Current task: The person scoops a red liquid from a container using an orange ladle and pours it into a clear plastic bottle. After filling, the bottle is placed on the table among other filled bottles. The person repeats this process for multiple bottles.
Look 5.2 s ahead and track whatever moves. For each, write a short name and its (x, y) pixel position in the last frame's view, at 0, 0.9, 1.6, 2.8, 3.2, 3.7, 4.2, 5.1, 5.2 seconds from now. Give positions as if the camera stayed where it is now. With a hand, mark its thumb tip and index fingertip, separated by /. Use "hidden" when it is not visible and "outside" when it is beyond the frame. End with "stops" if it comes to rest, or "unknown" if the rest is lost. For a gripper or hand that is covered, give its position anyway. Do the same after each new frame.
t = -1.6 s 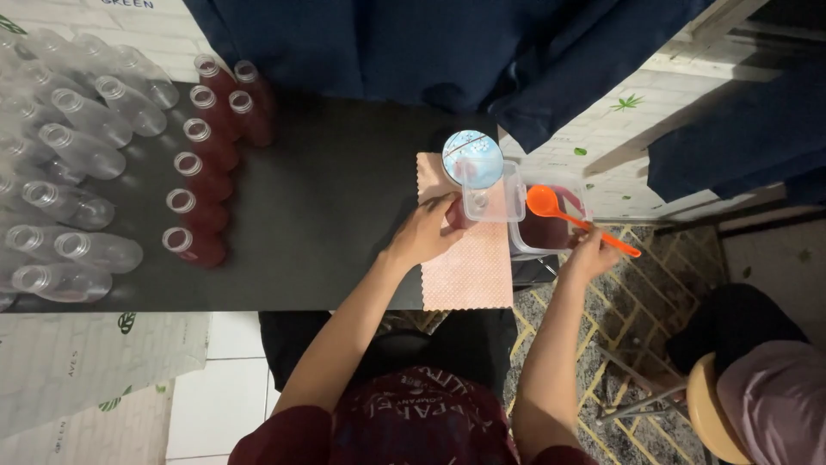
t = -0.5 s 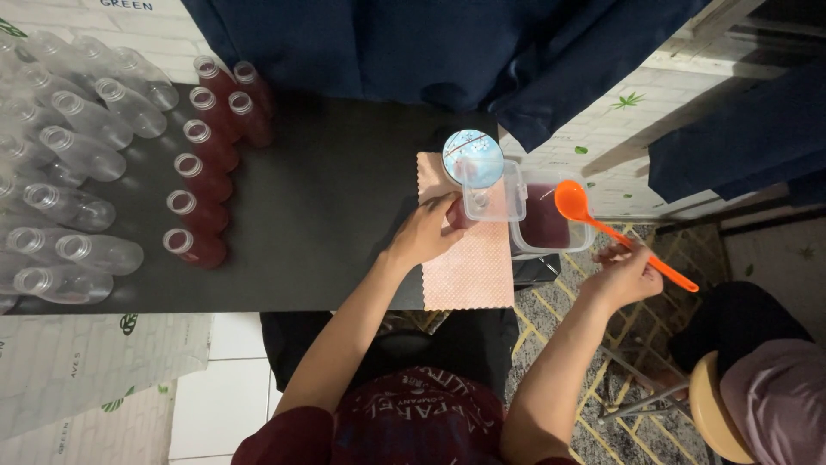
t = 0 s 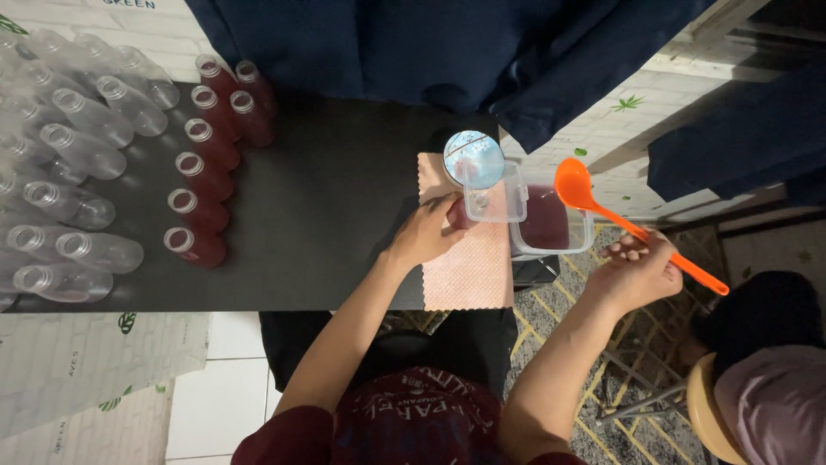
orange ladle: (630, 227) (570, 215) (570, 215) (582, 213) (601, 211) (562, 204) (561, 208) (575, 208) (578, 212)
right hand: (649, 235)/(637, 238) (599, 223)/(588, 221) (600, 224)/(589, 220) (608, 226)/(603, 220) (622, 217)/(613, 219) (573, 206)/(571, 209) (564, 207)/(560, 214) (588, 213)/(573, 218) (593, 217)/(580, 223)

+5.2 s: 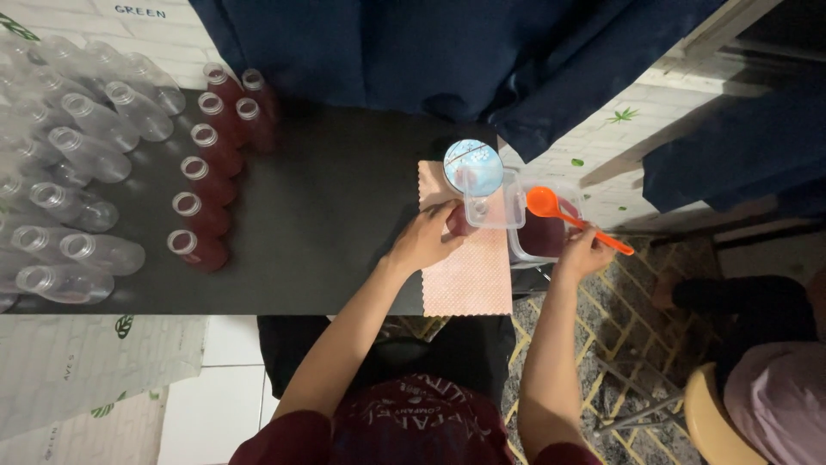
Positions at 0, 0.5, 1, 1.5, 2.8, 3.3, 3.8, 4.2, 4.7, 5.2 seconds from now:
orange ladle: (574, 221) (579, 241) (608, 235) (625, 223) (563, 218) (564, 219) (566, 218) (564, 218) (562, 222) (617, 223)
right hand: (590, 225)/(577, 232) (592, 248)/(588, 252) (624, 244)/(619, 244) (644, 232)/(638, 230) (589, 224)/(580, 220) (590, 227)/(582, 223) (590, 229)/(584, 221) (588, 229)/(584, 221) (586, 235)/(582, 226) (640, 234)/(634, 233)

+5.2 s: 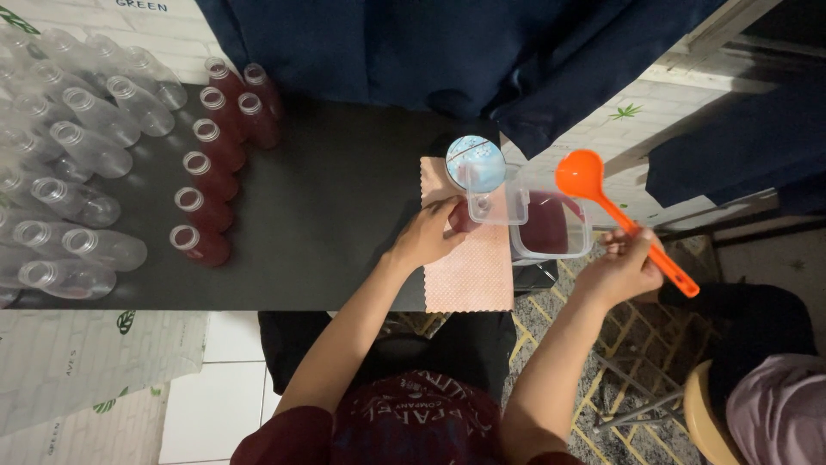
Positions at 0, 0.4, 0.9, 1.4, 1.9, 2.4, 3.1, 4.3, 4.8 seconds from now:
orange ladle: (621, 220) (566, 206) (548, 209) (562, 212) (565, 211) (580, 217) (595, 239) (588, 219) (567, 215)
right hand: (645, 230)/(639, 230) (581, 209)/(576, 211) (536, 214)/(536, 215) (554, 211)/(556, 221) (575, 212)/(573, 214) (595, 222)/(585, 221) (610, 245)/(604, 247) (613, 226)/(603, 223) (595, 224)/(584, 221)

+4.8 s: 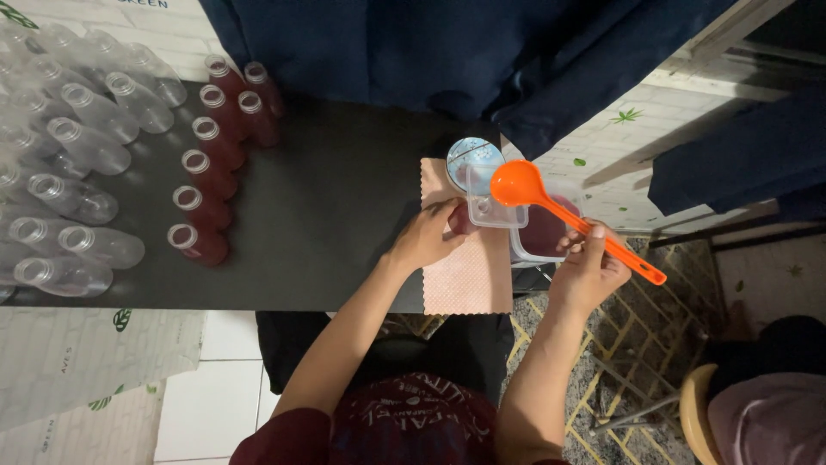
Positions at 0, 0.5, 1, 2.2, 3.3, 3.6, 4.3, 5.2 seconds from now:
orange ladle: (569, 218) (565, 225) (572, 229) (520, 174) (532, 189) stops
clear square plastic funnel: (497, 200) (497, 200) (497, 200) (497, 200) (519, 187) (527, 185) (493, 152) (483, 152)
left hand: (467, 240)/(462, 202) (467, 240)/(462, 202) (466, 239)/(463, 201) (468, 237)/(464, 199) (472, 237)/(468, 199) (472, 236)/(468, 199) (476, 235)/(468, 199) (474, 224)/(461, 193)
right hand: (598, 228)/(586, 225) (591, 236)/(584, 230) (596, 245)/(592, 235) (544, 163)/(545, 165) (510, 230)/(508, 129) (514, 231)/(510, 136) (484, 193)/(487, 115) (468, 169)/(482, 108)

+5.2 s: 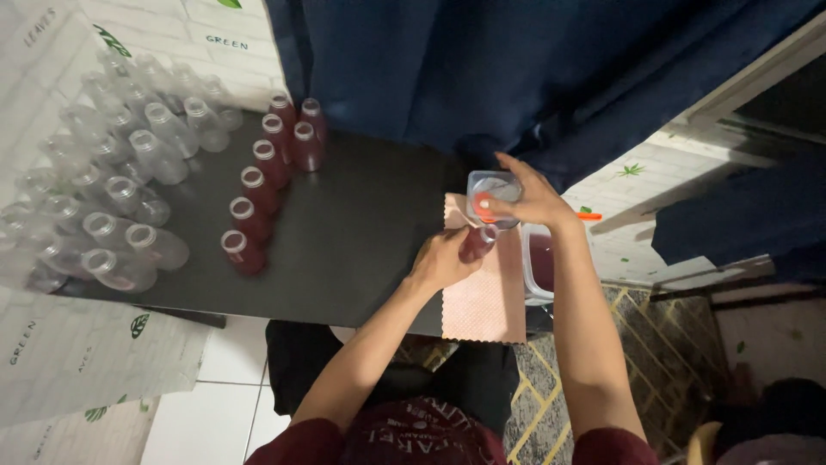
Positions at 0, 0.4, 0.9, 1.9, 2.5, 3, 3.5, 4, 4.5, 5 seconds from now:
clear square plastic funnel: (494, 195) (489, 192) (500, 195) (519, 200) stops
plastic bottle of red liquid: (478, 243) (456, 241) (412, 224) (352, 202) (342, 188) (339, 184) (338, 182) (334, 180) stops
left hand: (482, 260)/(472, 231) (461, 264)/(454, 237) (424, 249)/(408, 222) (364, 229)/(331, 197) (355, 226)/(322, 194) (360, 228)/(328, 197) (359, 228)/(328, 198) (360, 228)/(330, 198) (360, 229)/(333, 197) (358, 229)/(337, 199)
right hand: (482, 207)/(497, 156) (498, 200)/(510, 150) (473, 197)/(468, 181) (354, 215)/(360, 189) (350, 206)/(359, 173) (345, 200)/(354, 180) (348, 201)/(350, 197) (347, 201)/(345, 195) stops

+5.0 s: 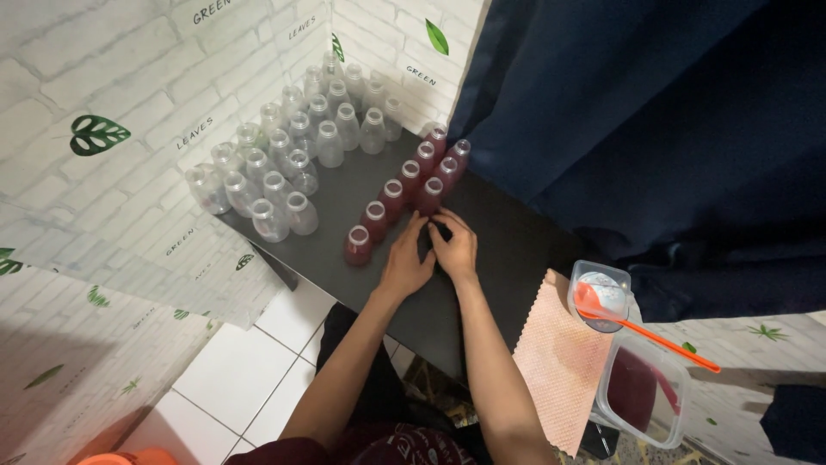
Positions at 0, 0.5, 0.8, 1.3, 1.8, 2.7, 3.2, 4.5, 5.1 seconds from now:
clear square plastic funnel: (600, 291) (600, 291) (600, 291) (600, 291) (600, 291) (600, 291) (600, 291) (600, 291) (615, 322)
empty clear plastic bottle: (373, 130) (373, 130) (373, 130) (373, 130) (371, 142) (453, 162) (522, 254) (538, 327) (540, 329)
left hand: (431, 252)/(425, 219) (436, 246)/(432, 224) (445, 254)/(443, 232) (366, 136)/(362, 114) (367, 134)/(363, 130) (477, 183)/(464, 139) (537, 273)/(534, 235) (538, 346)/(545, 305) (540, 350)/(548, 311)
right hand: (431, 225)/(431, 217) (449, 221)/(446, 215) (456, 211)/(457, 200) (408, 174)/(412, 141) (391, 162)/(392, 137) (456, 187)/(469, 150) (514, 275)/(544, 252) (609, 337)/(617, 335) (623, 365)/(638, 369)

